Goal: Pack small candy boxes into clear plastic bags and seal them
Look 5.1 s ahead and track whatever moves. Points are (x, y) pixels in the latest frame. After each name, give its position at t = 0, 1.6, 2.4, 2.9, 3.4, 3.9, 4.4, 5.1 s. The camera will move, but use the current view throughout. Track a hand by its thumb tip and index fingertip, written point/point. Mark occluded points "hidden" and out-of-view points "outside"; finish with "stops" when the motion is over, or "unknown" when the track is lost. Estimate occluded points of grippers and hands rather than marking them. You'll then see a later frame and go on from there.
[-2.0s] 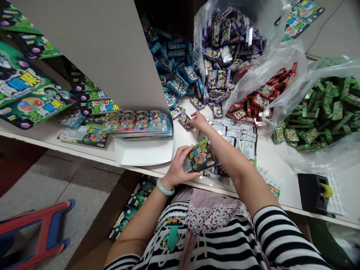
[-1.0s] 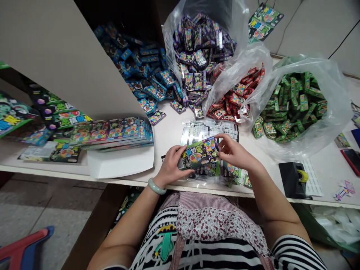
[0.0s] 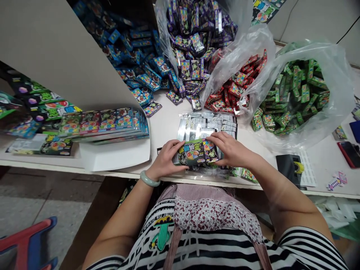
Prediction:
clear plastic bag with black and green printed card: (196, 153) (160, 148) (200, 149) (201, 150) (198, 146) (195, 154) (192, 151) (192, 155)
blue candy box: hidden hidden (219, 140) (218, 142) (214, 135) (216, 153) (215, 153) (217, 161)
left hand: (188, 167)/(186, 141) (162, 167)/(156, 138) (197, 161)/(193, 137) (196, 163)/(195, 138) (197, 162)/(192, 137) (191, 169)/(192, 143) (191, 166)/(188, 140) (188, 169)/(189, 144)

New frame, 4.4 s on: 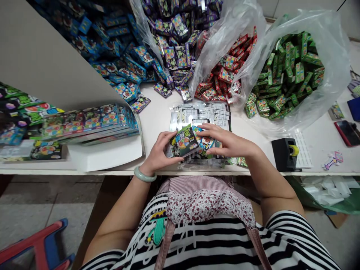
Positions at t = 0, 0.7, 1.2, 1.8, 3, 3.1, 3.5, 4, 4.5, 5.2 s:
clear plastic bag with black and green printed card: (183, 143) (184, 147) (182, 142) (181, 137) (177, 133) (180, 135) (192, 143) (195, 145) (198, 152) (201, 151)
blue candy box: (204, 143) (209, 151) (219, 136) (215, 140) (218, 149) (218, 132) (207, 137) hidden hidden hidden
left hand: (183, 158)/(178, 132) (182, 161)/(180, 136) (181, 158)/(177, 132) (182, 153)/(174, 126) (181, 149)/(168, 124) (183, 151)/(172, 125) (187, 159)/(182, 132) (190, 143)/(181, 125) (192, 149)/(187, 128) (195, 131)/(195, 128)
right hand: (207, 155)/(196, 137) (215, 165)/(200, 150) (213, 155)/(210, 133) (209, 154)/(201, 131) (211, 164)/(203, 138) (214, 149)/(209, 124) (205, 157)/(194, 130) (205, 135)/(201, 121) (207, 140)/(204, 131) (212, 134)/(214, 130)

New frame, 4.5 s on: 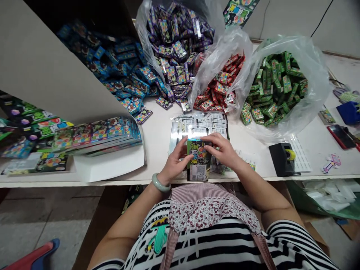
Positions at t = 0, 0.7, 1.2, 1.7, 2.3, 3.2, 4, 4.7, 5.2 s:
clear plastic bag with black and green printed card: (199, 159) (202, 157) (202, 158) (203, 158) (206, 154) (201, 155) (198, 160) (102, 147) (110, 147)
left hand: (192, 156)/(187, 137) (195, 139)/(194, 136) (200, 139)/(196, 140) (196, 145)/(197, 142) (195, 142)/(195, 137) (202, 141)/(196, 140) (195, 159)/(195, 152) (142, 145)/(129, 128) (200, 163)/(193, 142)
right hand: (206, 147)/(203, 138) (211, 141)/(213, 138) (205, 141)/(209, 140) (209, 147)/(208, 146) (241, 151)/(240, 151) (202, 136)/(204, 138) (202, 142)/(203, 141) (203, 140)/(201, 130) (196, 145)/(196, 134)

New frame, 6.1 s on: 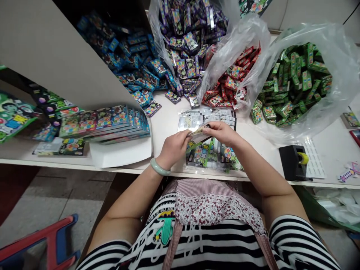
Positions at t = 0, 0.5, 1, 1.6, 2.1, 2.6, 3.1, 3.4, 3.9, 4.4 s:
clear plastic bag with black and green printed card: (200, 135) (192, 142) (196, 143) (203, 153) (206, 159) (208, 160) (207, 162) stops
left hand: (189, 138)/(190, 132) (187, 135)/(189, 135) (191, 139)/(190, 140) (197, 159)/(202, 148) (201, 143)/(201, 131) (202, 151)/(198, 133) (201, 144)/(202, 140) (205, 145)/(201, 142) (199, 150)/(202, 150) (201, 146)/(202, 146)
right hand: (201, 130)/(200, 132) (206, 138)/(207, 136) (202, 149)/(205, 146) (208, 159)/(214, 158) (213, 163)/(216, 155) (219, 149)/(219, 140) (220, 146)/(218, 141) (214, 147)/(217, 146) (214, 151)/(216, 152) (214, 148)/(213, 146)

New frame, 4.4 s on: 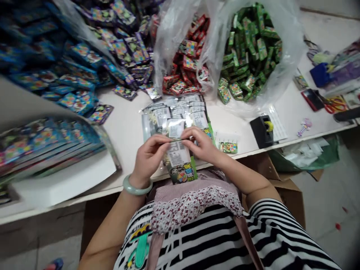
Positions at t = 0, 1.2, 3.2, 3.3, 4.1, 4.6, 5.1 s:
clear plastic bag with black and green printed card: (180, 160) (182, 157) (161, 136) (161, 137) (164, 135) (169, 144) (170, 146)
green candy box: (224, 94) (224, 94) (220, 99) (212, 107) (198, 122) (189, 139) (192, 143)
left hand: (169, 144)/(169, 143) (172, 141)/(170, 139) (148, 144)/(134, 133) (156, 145)/(142, 130) (167, 147)/(160, 124) (169, 156)/(164, 131) (169, 160)/(166, 134)
right hand: (184, 142)/(183, 140) (214, 125)/(217, 127) (222, 102)/(220, 105) (218, 108)/(214, 108) (197, 132)/(195, 112) (195, 147)/(181, 133) (199, 150)/(183, 139)

